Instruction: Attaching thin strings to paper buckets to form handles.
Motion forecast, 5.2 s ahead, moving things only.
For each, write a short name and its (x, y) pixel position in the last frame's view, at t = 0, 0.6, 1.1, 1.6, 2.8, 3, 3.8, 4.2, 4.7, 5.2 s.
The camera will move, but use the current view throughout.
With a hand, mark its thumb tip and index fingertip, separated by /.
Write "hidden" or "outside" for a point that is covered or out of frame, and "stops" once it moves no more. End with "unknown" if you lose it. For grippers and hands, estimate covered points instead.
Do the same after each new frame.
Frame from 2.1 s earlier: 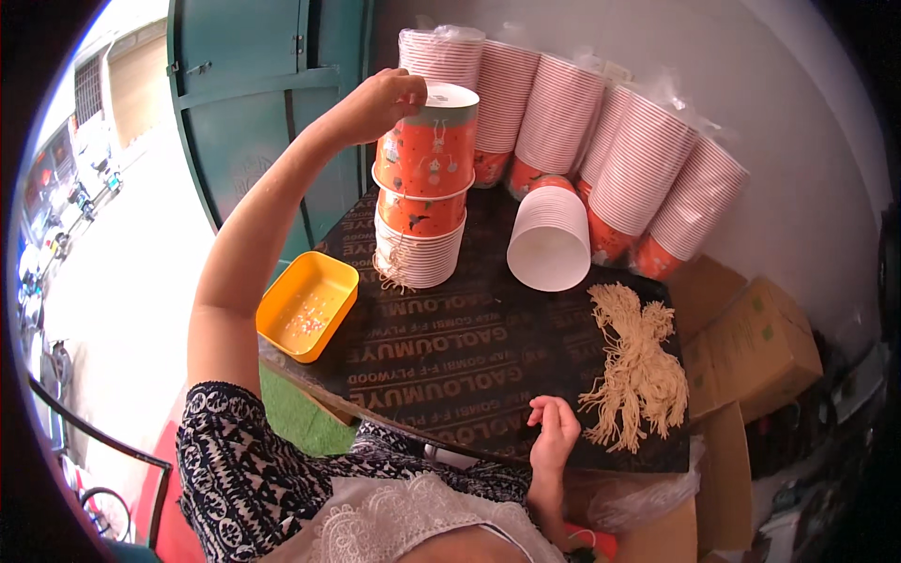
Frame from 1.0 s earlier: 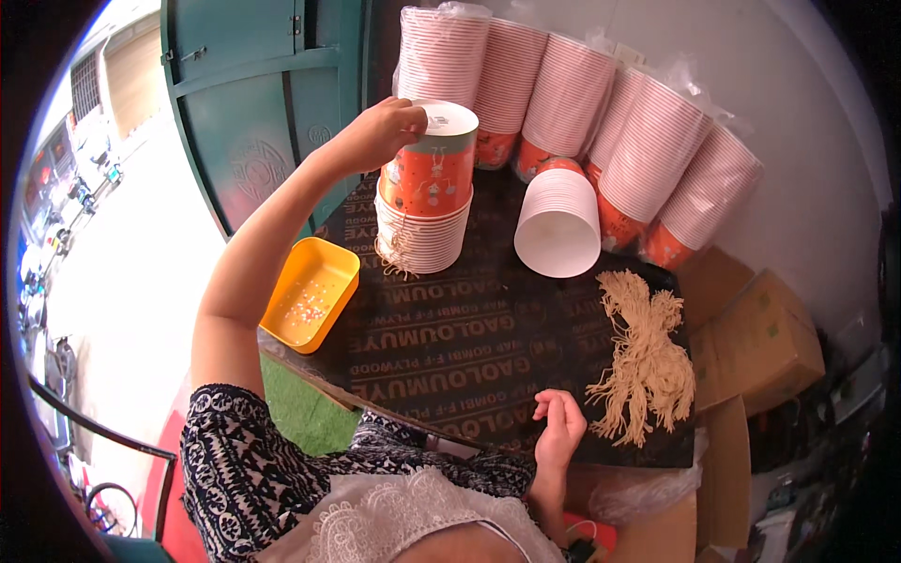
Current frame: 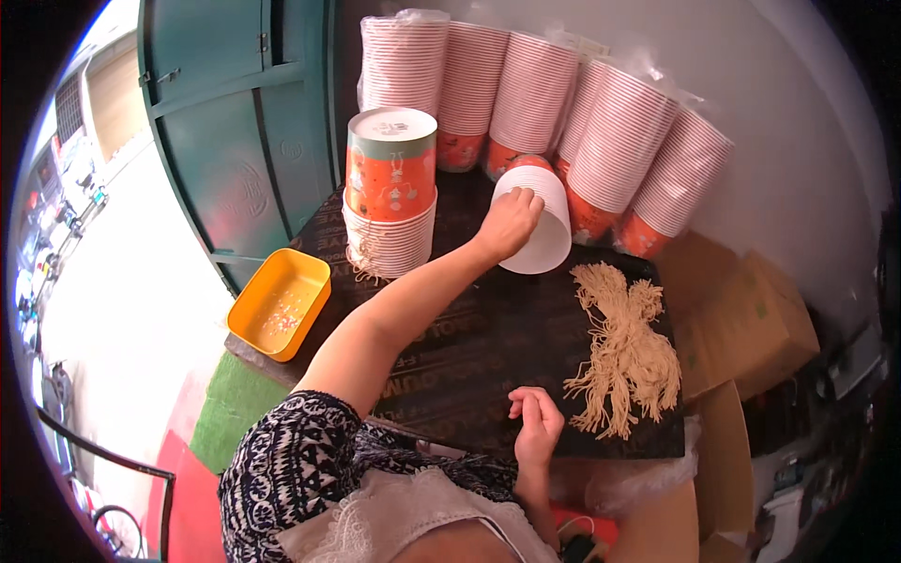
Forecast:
orange paper bucket: (535, 239) (534, 241) (537, 247) (511, 312) (466, 323) (467, 322) (469, 322) (467, 322) (477, 327) (475, 312)
left hand: (530, 215)/(533, 207) (534, 213)/(534, 206) (531, 226)/(545, 213) (478, 260)/(497, 249) (460, 362)/(465, 350) (463, 366)/(464, 358) (464, 373)/(461, 362) (454, 369)/(453, 364) (270, 298)/(267, 298) (260, 291)/(271, 257)
right hand: (527, 396)/(514, 396) (526, 396)/(513, 397) (527, 396)/(513, 397) (545, 396)/(535, 390) (481, 377)/(482, 368) (477, 378)/(480, 360) (466, 381)/(472, 358) (458, 381)/(466, 373) (465, 367)/(463, 356) (590, 357)/(583, 344)

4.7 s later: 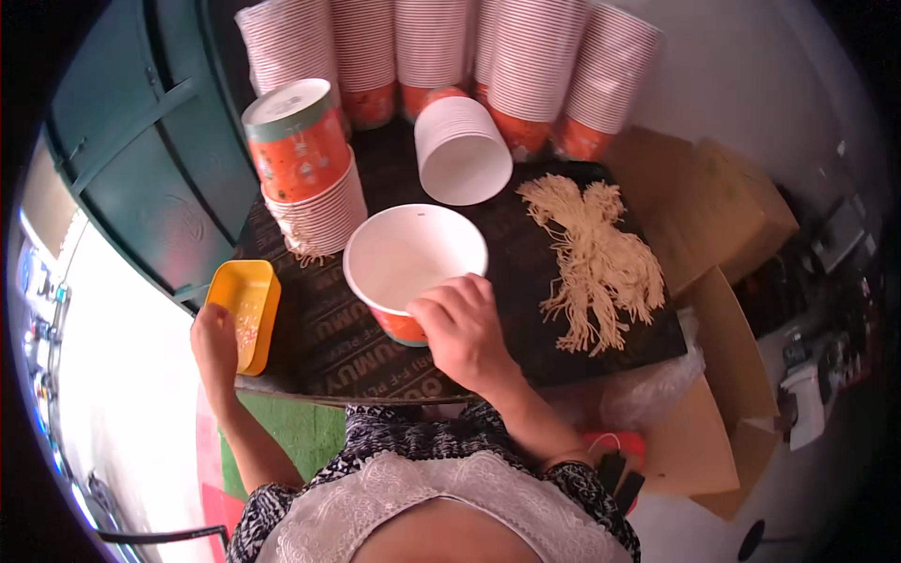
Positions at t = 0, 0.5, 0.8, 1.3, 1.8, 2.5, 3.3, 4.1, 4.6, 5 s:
orange paper bucket: (414, 272) (405, 253) stops
thin beige string: hidden hidden hidden hidden (546, 305) (508, 318) (513, 335) (513, 330) (515, 322) (513, 321)
left hand: (225, 312)/(223, 314) (211, 309)/(211, 271) (303, 307)/(315, 261) (376, 308)/(370, 291) (332, 327)/(331, 305) (365, 345)/(369, 341) (424, 355)/(416, 361) (399, 341)/(398, 340) (383, 336)/(380, 339) (385, 338)/(380, 340)
right hand: (425, 320)/(418, 308) (562, 275)/(551, 263) (559, 289)/(550, 287) (454, 327)/(461, 329) (522, 322)/(522, 314) (427, 368)/(431, 368) (434, 365)/(440, 359) (447, 349)/(456, 360) (452, 315)/(462, 327) (444, 314)/(458, 323)

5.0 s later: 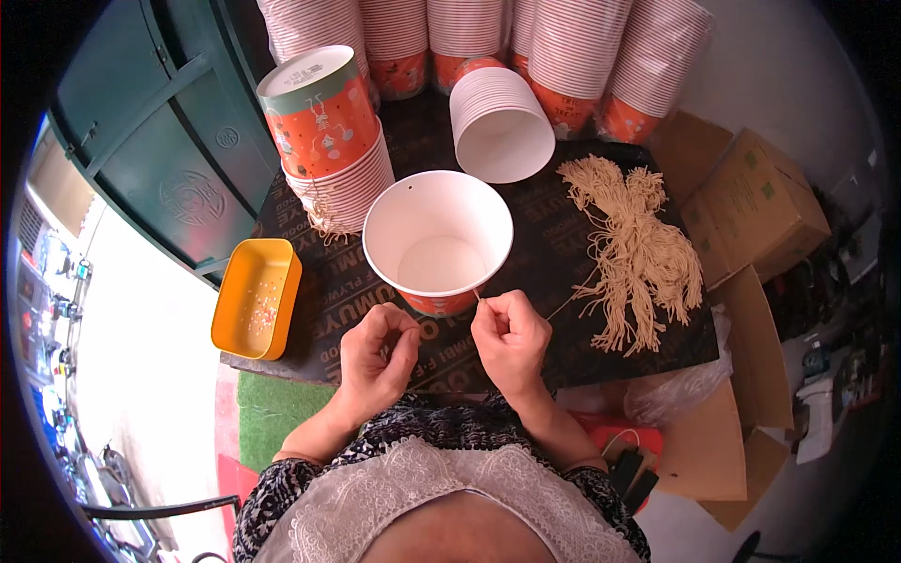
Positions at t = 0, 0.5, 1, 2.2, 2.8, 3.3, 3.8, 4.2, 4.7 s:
orange paper bucket: (438, 242) (438, 242) (438, 234) (443, 240) (442, 241) (440, 237) (449, 230) (451, 229) (461, 230)
thin beige string: (549, 315) (551, 310) (552, 312) (510, 253) (509, 265) (502, 252) (497, 259) (501, 251) (499, 276)
left hand: (414, 330)/(409, 333) (421, 264)/(438, 235) (462, 281)/(465, 274) (480, 279)/(482, 274) (480, 275)/(474, 269) (476, 272)/(481, 259) (469, 266)/(465, 261) (471, 267)/(465, 260) (474, 244)/(471, 244)
right hand: (477, 304)/(491, 314) (479, 286)/(486, 296) (477, 283)/(484, 290) (509, 274)/(509, 263) (491, 287)/(497, 279) (502, 265)/(498, 247) (493, 266)/(487, 246) (490, 273)/(496, 267) (487, 298)/(491, 292)

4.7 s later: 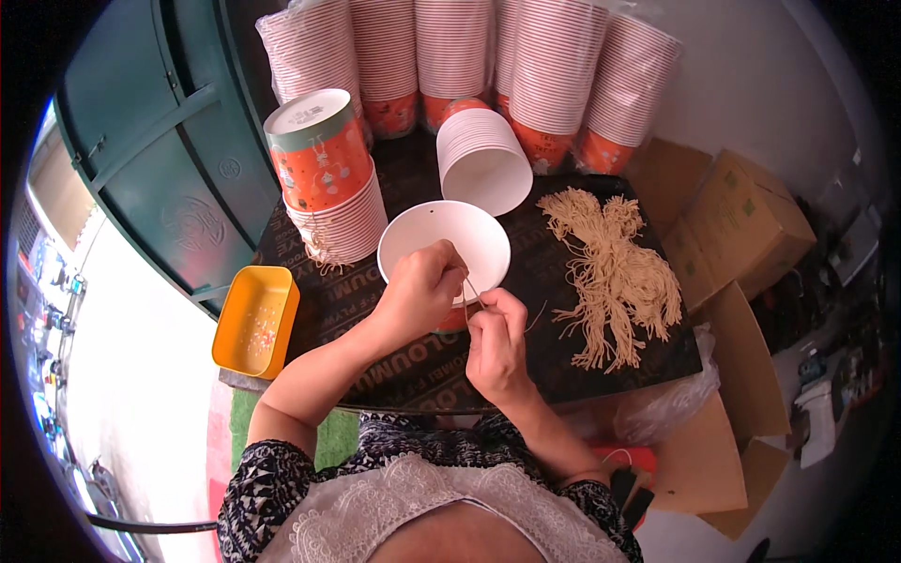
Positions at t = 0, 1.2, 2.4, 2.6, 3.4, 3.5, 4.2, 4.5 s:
orange paper bucket: (445, 259) (444, 260) (446, 259) (447, 259) (470, 297) (488, 306) (416, 272) (418, 274)
thin beige string: (481, 301) (481, 297) (501, 330) (503, 345) (574, 282) (580, 273) (492, 296) (481, 284)
left hand: (458, 272)/(456, 273) (469, 302)/(462, 295) (459, 295)/(456, 292) (460, 293)/(457, 290) (385, 279)/(420, 260) (389, 294)/(430, 275) (433, 330)/(438, 313) (488, 378)/(480, 360)
right hand: (470, 322)/(474, 315) (481, 296)/(479, 293) (503, 336)/(506, 322) (498, 344)/(502, 332) (584, 284)/(582, 284) (591, 277)/(587, 279) (564, 307)/(553, 299) (546, 300)/(539, 295)

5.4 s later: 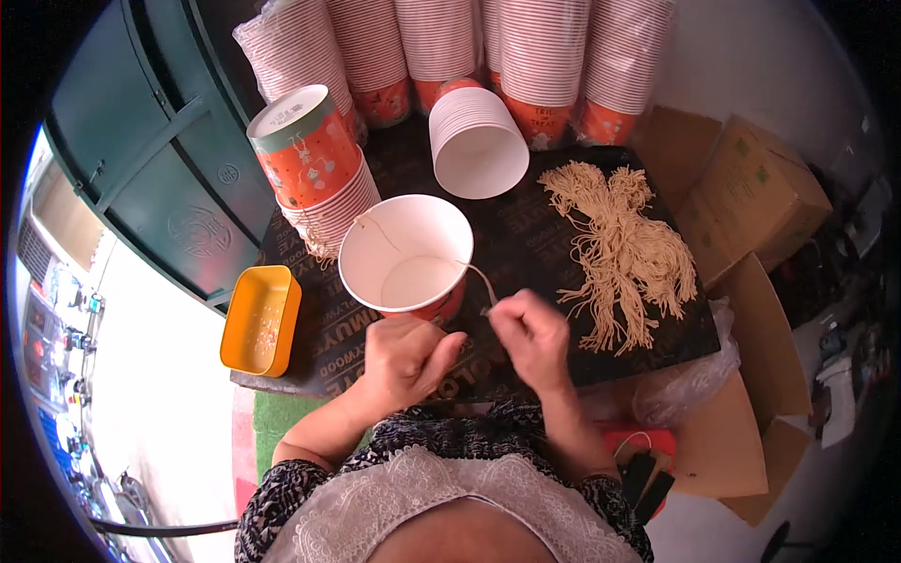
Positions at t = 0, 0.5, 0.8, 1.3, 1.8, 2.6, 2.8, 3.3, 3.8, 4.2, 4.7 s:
orange paper bucket: (407, 262) (406, 271) (407, 280) (403, 280) (404, 279) (397, 281) (396, 281) (394, 281) (396, 280) (409, 277) (409, 275)
thin beige string: (462, 265) (469, 238) (469, 258) (467, 259) (466, 260) (461, 264) (462, 265) (460, 263) (464, 285) (449, 281) (457, 286)
left hand: (458, 337)/(438, 347) (406, 326)/(406, 321) (390, 318)/(391, 316) (417, 305)/(424, 298) (435, 316)/(451, 304) (433, 311)/(435, 310) (431, 309)/(436, 309) (437, 304)/(436, 310) (443, 310)/(445, 312) (457, 315)/(453, 314) (458, 306)/(449, 309)
right hand: (500, 308)/(499, 311) (487, 315)/(491, 313) (474, 329)/(476, 331) (468, 329)/(471, 332) (458, 324)/(464, 326) (454, 334)/(460, 326) (473, 312)/(476, 311) (465, 301)/(462, 306) (476, 300)/(473, 310) (455, 287)/(456, 285) (473, 301)/(472, 292)

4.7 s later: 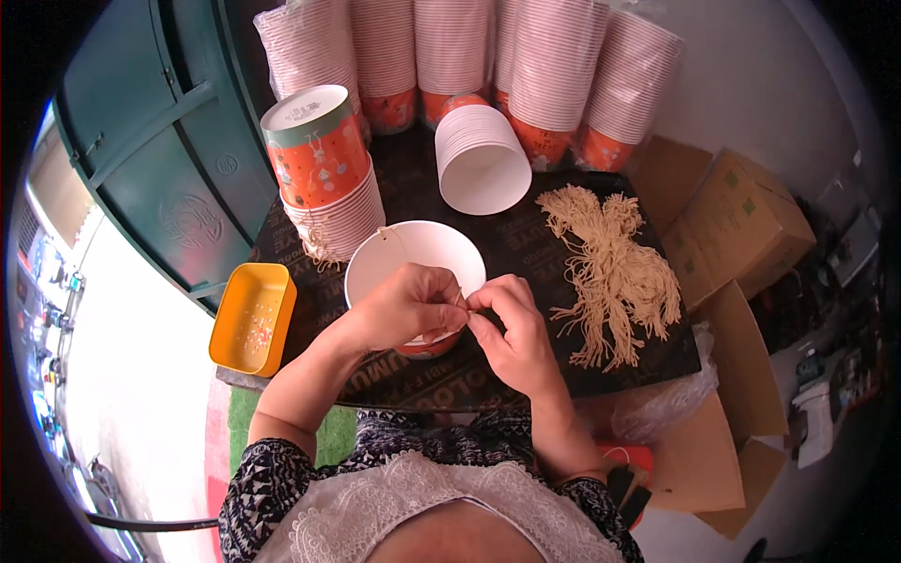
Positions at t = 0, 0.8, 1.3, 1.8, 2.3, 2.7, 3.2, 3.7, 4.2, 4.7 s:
left hand: (461, 318)/(452, 320) (457, 317)/(452, 309) (453, 308)/(446, 302) (460, 310)/(449, 302) (457, 311)/(446, 304) (459, 315)/(445, 306) (453, 303)/(448, 299) (448, 284)/(437, 285) (452, 282)/(442, 283) (454, 315)/(454, 306)
right hand: (477, 313)/(476, 305) (475, 306)/(474, 299) (467, 306)/(465, 298) (474, 306)/(469, 301) (475, 309)/(473, 299) (467, 310)/(466, 305) (472, 309)/(480, 305) (481, 329)/(484, 328) (482, 324)/(479, 320) (472, 317)/(479, 313)

